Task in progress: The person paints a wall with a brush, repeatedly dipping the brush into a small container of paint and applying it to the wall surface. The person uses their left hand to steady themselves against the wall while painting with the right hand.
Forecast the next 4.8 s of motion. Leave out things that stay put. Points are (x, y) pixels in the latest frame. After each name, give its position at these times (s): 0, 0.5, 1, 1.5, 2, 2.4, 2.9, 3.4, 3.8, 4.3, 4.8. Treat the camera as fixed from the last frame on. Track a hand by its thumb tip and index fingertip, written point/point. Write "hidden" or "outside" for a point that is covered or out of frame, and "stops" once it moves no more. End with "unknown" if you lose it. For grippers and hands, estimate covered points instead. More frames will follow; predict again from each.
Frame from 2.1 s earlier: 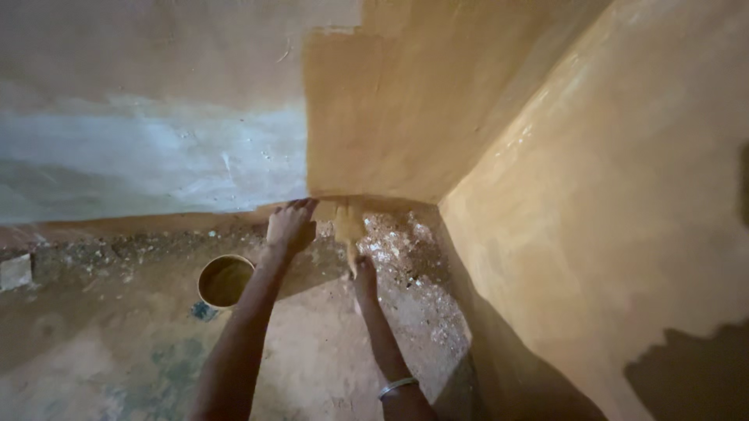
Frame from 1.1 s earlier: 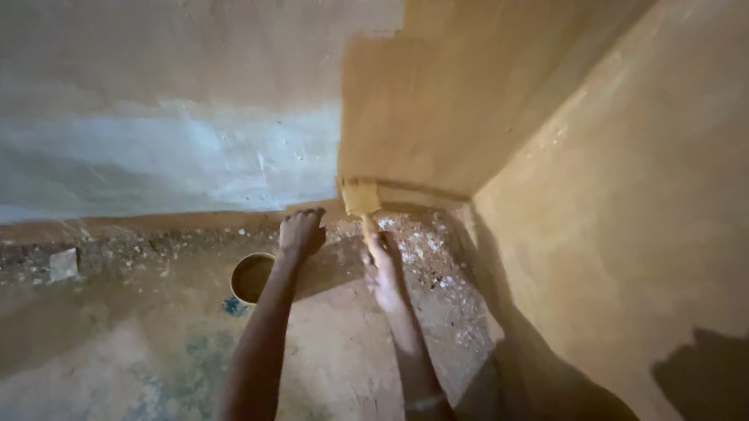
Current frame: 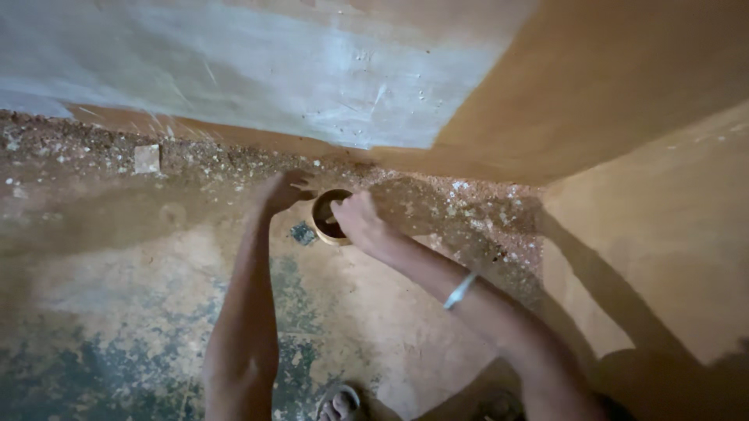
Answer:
wide paint-covered brush: (335, 216) (355, 221) (369, 231) (364, 225) (364, 222) (382, 227) (368, 216) (378, 224) (374, 211) (391, 218) (586, 48)
left hand: (313, 194)/(309, 174) (320, 197)/(319, 175) (322, 200)/(315, 176) (321, 198)/(315, 178) (317, 198)/(316, 179) (321, 201)/(315, 179) (320, 202)/(313, 180) (319, 201)/(314, 177) (321, 200)/(312, 177) (326, 187)/(323, 160) outside
right hand: (344, 220)/(338, 207) (379, 236)/(361, 225) (396, 243)/(377, 235) (405, 231)/(388, 224) (392, 221)/(389, 222) (410, 223)/(409, 230) (399, 224)/(390, 216) (416, 229)/(399, 222) (400, 217)/(401, 202) (421, 230)/(424, 215) (579, 122)/(570, 100)

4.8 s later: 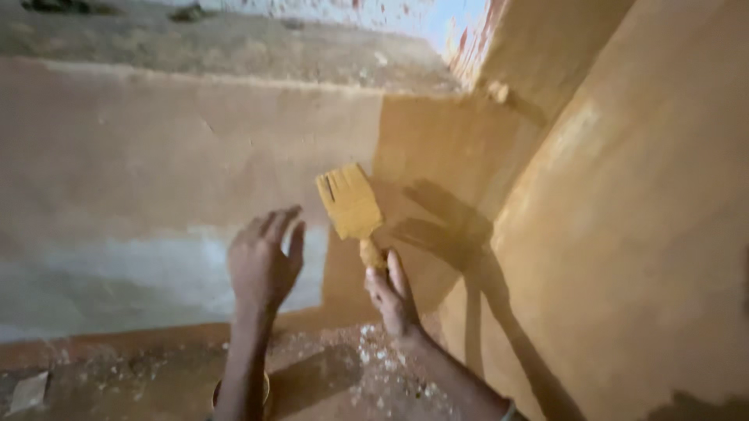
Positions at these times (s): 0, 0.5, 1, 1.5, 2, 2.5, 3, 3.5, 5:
wide paint-covered brush: (360, 229) (429, 131) (431, 125) (433, 103) (420, 150) (399, 120) (393, 130) (386, 148) (432, 63)
left hand: (297, 219)/(296, 208) (370, 62)/outside (338, 83)/outside (285, 74)/outside (315, 114)/outside (320, 108)/outside (308, 89)/outside (308, 81)/outside (316, 99)/(339, 3)
right hand: (370, 267)/(369, 255) (443, 169)/(424, 174) (438, 175)/(416, 183) (446, 158)/(423, 177) (435, 190)/(417, 208) (403, 156)/(385, 172) (400, 158)/(384, 177) (389, 181)/(372, 198) (435, 103)/(418, 132)

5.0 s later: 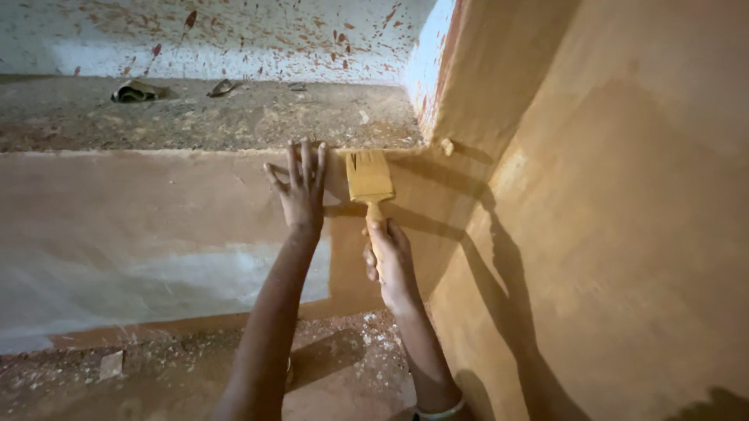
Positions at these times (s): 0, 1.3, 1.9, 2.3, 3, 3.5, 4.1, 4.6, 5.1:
wide paint-covered brush: (372, 199) (359, 243) (360, 268) (364, 201) (369, 203) (357, 213) (349, 257) (351, 233) (361, 184)
left hand: (313, 196)/(322, 146) (313, 204)/(312, 146) (314, 205)/(308, 143) (307, 191)/(310, 139) (319, 200)/(316, 141) (308, 190)/(309, 137) (316, 202)/(315, 144) stops
right hand: (374, 222)/(368, 235) (360, 250)/(356, 267) (359, 272)/(360, 289) (369, 232)/(363, 246) (372, 227)/(363, 237) (361, 230)/(357, 245) (351, 267)/(348, 285) (355, 244)/(350, 258) (364, 218)/(355, 226)

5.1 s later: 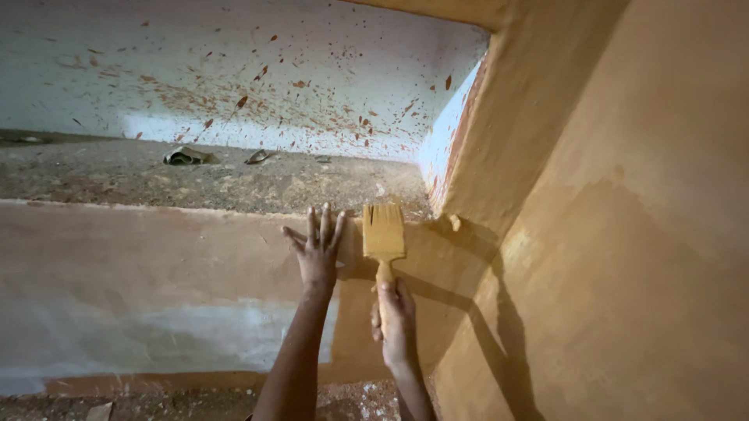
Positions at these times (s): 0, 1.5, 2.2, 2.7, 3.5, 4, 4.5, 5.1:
wide paint-covered brush: (384, 255) (389, 260) (376, 260) (367, 301) (374, 280) (362, 347) (390, 275) (401, 256)
right hand: (384, 287)/(374, 294) (391, 287)/(383, 299) (377, 294)/(369, 303) (368, 314)/(362, 329) (374, 304)/(366, 316) (363, 347)/(357, 370) (393, 300)/(384, 310) (400, 289)/(390, 299)

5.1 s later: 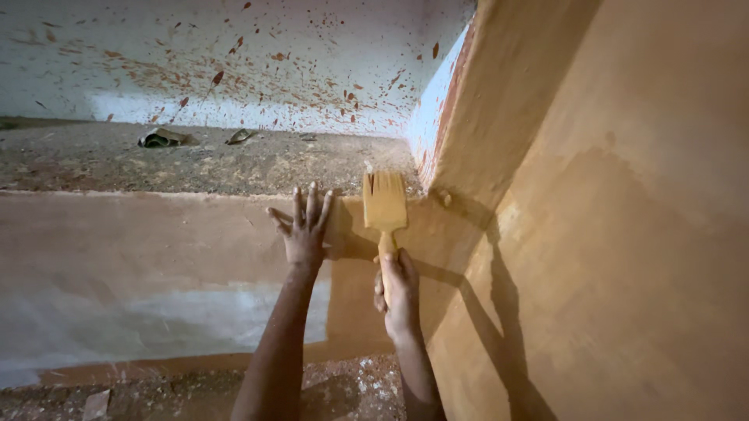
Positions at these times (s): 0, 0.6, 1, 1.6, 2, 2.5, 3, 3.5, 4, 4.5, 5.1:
wide paint-covered brush: (386, 227) (373, 279) (372, 260) (384, 233) (372, 312) (384, 267) (392, 230) (361, 299) (359, 305) (380, 237) (394, 246)
right hand: (387, 261)/(378, 271) (373, 290)/(369, 306) (373, 283)/(366, 295) (385, 266)/(377, 275) (374, 315)/(370, 336) (387, 288)/(379, 302) (394, 271)/(383, 277) (363, 305)/(361, 327) (360, 316)/(354, 328) (381, 270)/(373, 281) (397, 278)/(390, 285)

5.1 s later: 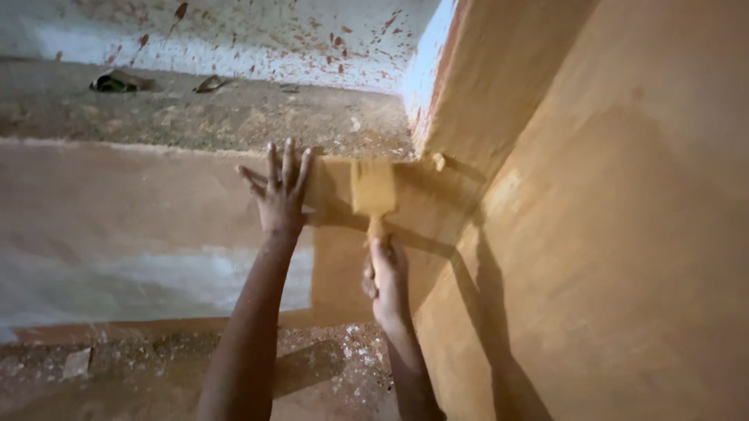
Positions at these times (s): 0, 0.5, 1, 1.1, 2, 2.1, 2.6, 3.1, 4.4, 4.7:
wide paint-covered brush: (376, 210) (338, 311) (283, 336) (276, 344) (231, 396) (230, 397) (239, 410) (239, 410) (250, 399) (265, 402)
left hand: (310, 215)/(307, 151) (305, 212)/(306, 156) (302, 212)/(315, 171) (298, 208)/(314, 173) (202, 406)/(195, 402) (206, 415)/(198, 409) (213, 420)/(201, 419) outside stops
right hand: (376, 246)/(368, 253) (337, 323)/(339, 333) (288, 349)/(294, 342) (281, 348)/(287, 338) (245, 387)/(241, 386) (239, 392)/(234, 393) (246, 410)/(242, 407) (246, 406)/(240, 405) (271, 393)/(271, 398) (281, 391)/(286, 402)

